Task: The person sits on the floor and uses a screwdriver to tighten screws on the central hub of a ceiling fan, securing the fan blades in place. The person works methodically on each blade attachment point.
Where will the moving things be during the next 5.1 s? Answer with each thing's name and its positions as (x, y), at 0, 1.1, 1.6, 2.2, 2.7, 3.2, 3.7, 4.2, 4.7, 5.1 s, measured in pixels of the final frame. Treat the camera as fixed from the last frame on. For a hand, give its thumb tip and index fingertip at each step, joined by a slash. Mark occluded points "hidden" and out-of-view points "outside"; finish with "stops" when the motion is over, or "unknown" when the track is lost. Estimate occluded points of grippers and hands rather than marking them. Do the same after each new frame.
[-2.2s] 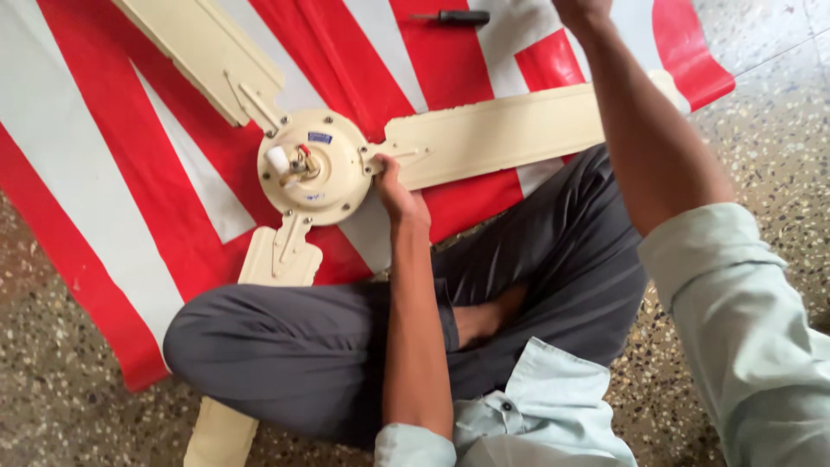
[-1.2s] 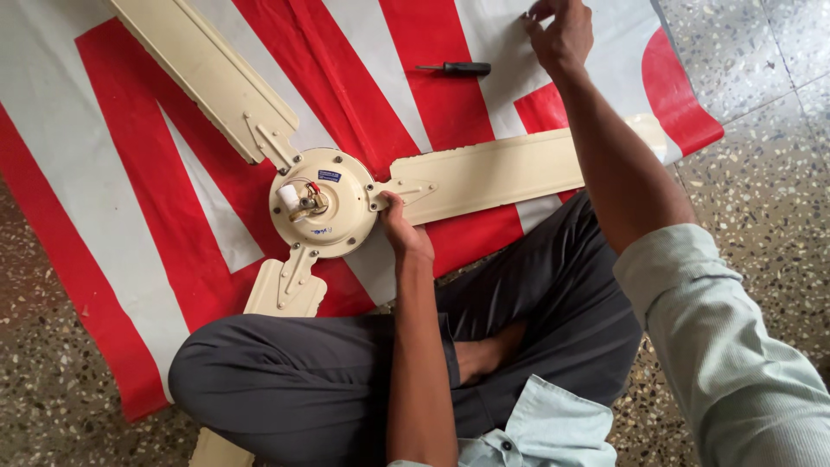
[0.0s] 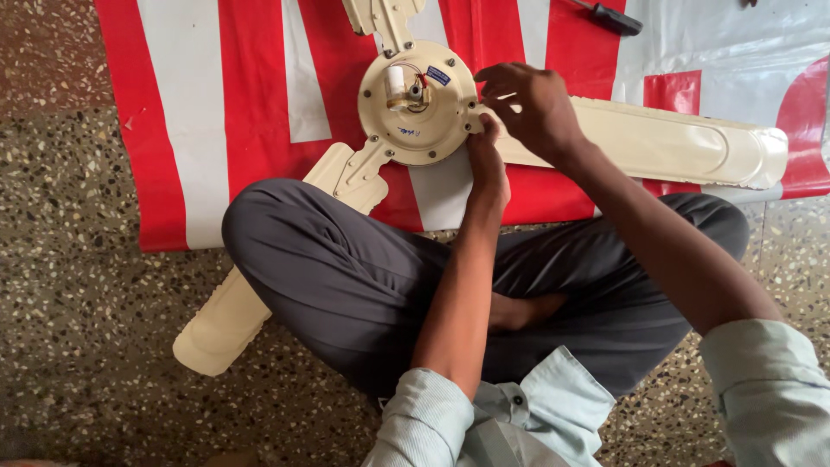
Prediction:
small metal screw: (481, 100) hidden hidden hidden hidden hidden (470, 108) stops
right hand: (492, 101)/(483, 78) (481, 113)/(463, 85) (481, 115)/(475, 102) (484, 105)/(477, 96) (483, 102)/(477, 98) (479, 101)/(472, 94) (481, 107)/(472, 91) (478, 104)/(476, 94) (463, 118)/(470, 103) (481, 101)/(482, 91)

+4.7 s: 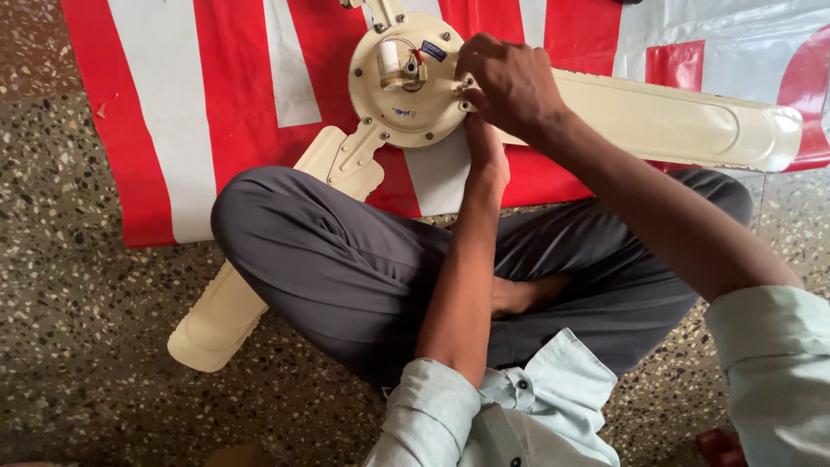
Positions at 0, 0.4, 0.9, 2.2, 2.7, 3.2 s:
right hand: (462, 95)/(469, 79) (481, 77)/(482, 66) (480, 81)/(471, 75) (474, 85)/(478, 69) (478, 80)/(477, 72) (474, 79)/(486, 64)

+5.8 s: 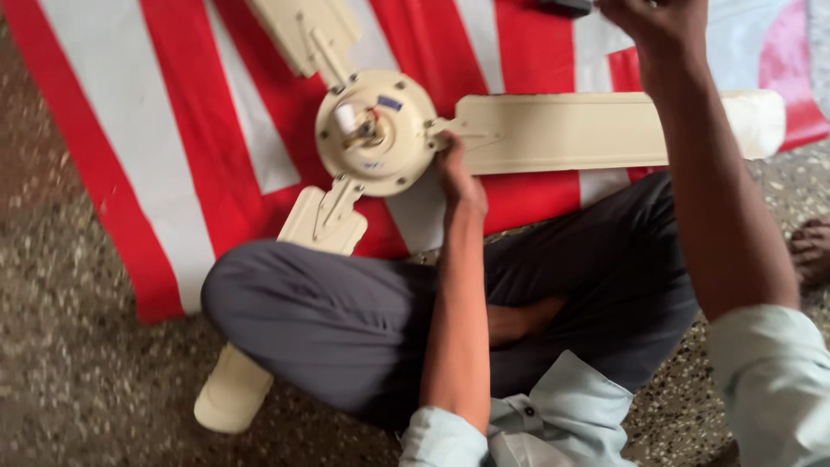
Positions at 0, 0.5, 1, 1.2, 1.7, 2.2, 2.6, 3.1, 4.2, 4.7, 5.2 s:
black-handled screwdriver: (560, 5) (560, 5) (560, 5) (560, 5) (560, 5) (560, 5) (560, 5) (560, 5) (560, 5) (560, 5) (523, 20)
right hand: (573, 24)/(578, 18) (432, 145)/(416, 119) (428, 145)/(414, 124) (426, 144)/(412, 129) (421, 149)/(411, 137) (429, 150)/(423, 143) (429, 148)/(430, 141) (422, 152)/(422, 141) (423, 147)/(414, 143) (528, 29)/(528, 11) (517, 24)/outside

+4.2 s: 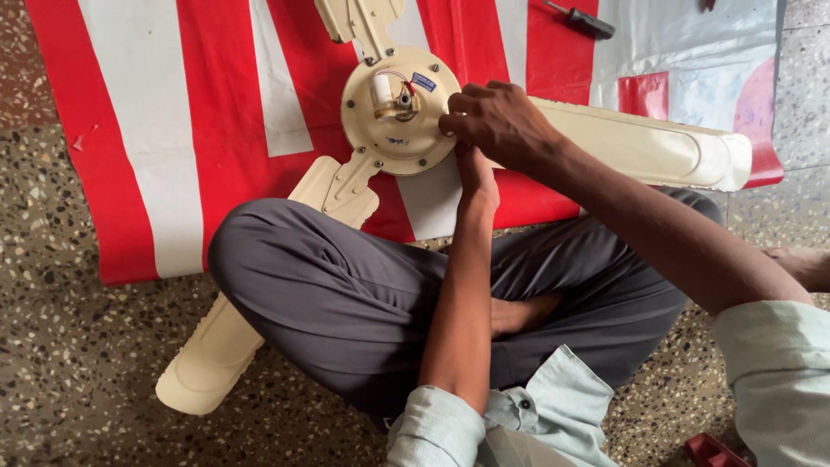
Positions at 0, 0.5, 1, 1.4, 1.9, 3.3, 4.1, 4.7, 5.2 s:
black-handled screwdriver: (584, 21) (584, 21) (566, 25) (446, 111) (402, 132) (428, 130) (438, 133) stops
left hand: (472, 125)/(464, 114) (477, 122)/(478, 116) (474, 121)/(479, 114) (476, 123)/(479, 115) (482, 127)/(484, 115) (479, 132)/(486, 113) (479, 137)/(485, 114) (476, 131)/(483, 114) (478, 133)/(487, 120)
right hand: (455, 129)/(448, 123) (564, 36)/(569, 18) (560, 27)/(577, 1) (494, 101)/(490, 92) (499, 119)/(469, 113) (467, 130)/(477, 121) (462, 132)/(478, 129) (468, 128)/(481, 126) (462, 129)/(473, 121)

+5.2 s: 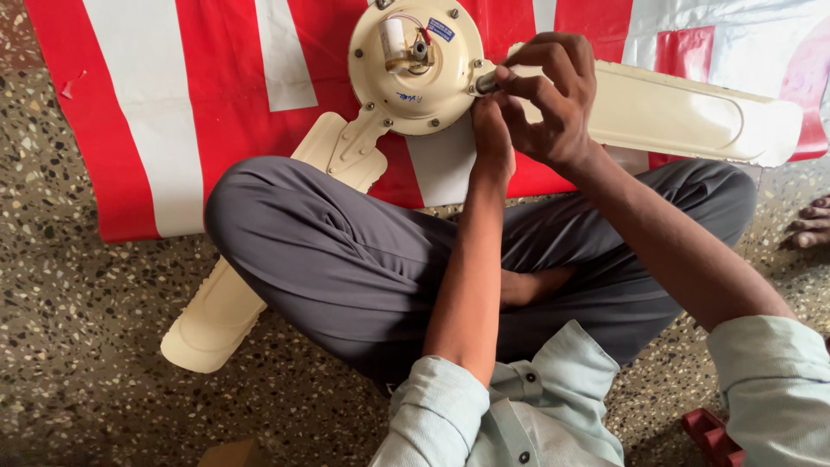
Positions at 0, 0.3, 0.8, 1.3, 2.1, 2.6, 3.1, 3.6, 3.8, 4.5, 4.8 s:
black-handled screwdriver: (490, 83) (492, 84) (491, 86) (491, 83) (494, 84) (489, 83) (489, 87) (491, 85) (490, 88) (487, 81) (473, 82)
left hand: (502, 94)/(512, 80) (501, 90)/(510, 73) (499, 97)/(509, 77) (495, 92)/(509, 79) (505, 95)/(512, 79) (503, 96)/(511, 79) (503, 98)/(515, 77) (501, 92)/(508, 77) (505, 95)/(510, 77) (468, 90)/(491, 73) (467, 84)/(488, 67)
right hand: (491, 87)/(506, 77) (493, 89)/(509, 82) (497, 93)/(510, 82) (488, 88)/(509, 81) (487, 86)/(508, 74) (486, 92)/(500, 75) (489, 92)/(510, 86) (494, 100)/(513, 79) (495, 99)/(518, 81) (509, 83)/(504, 73) (498, 80)/(489, 65)

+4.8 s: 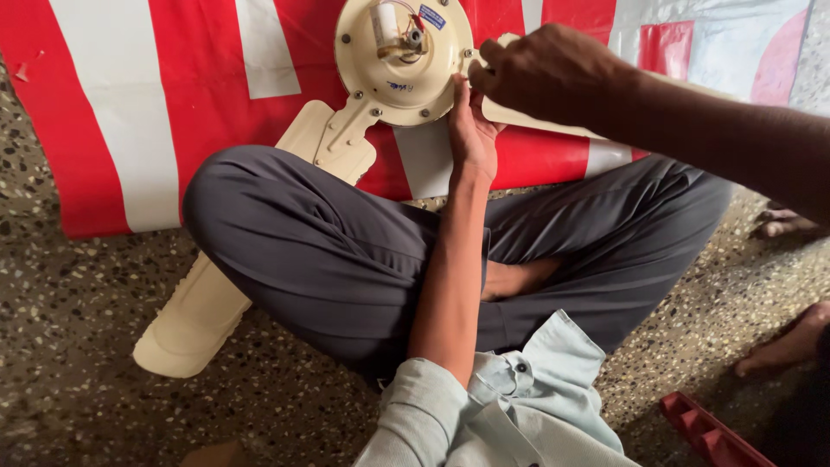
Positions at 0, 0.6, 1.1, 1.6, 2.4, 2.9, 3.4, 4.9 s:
right hand: (498, 77)/(489, 61) (500, 85)/(487, 66) (502, 79)/(493, 67) (505, 87)/(493, 67) (492, 93)/(502, 85) (501, 84)/(507, 77) (492, 93)/(508, 82) (496, 90)/(506, 81)

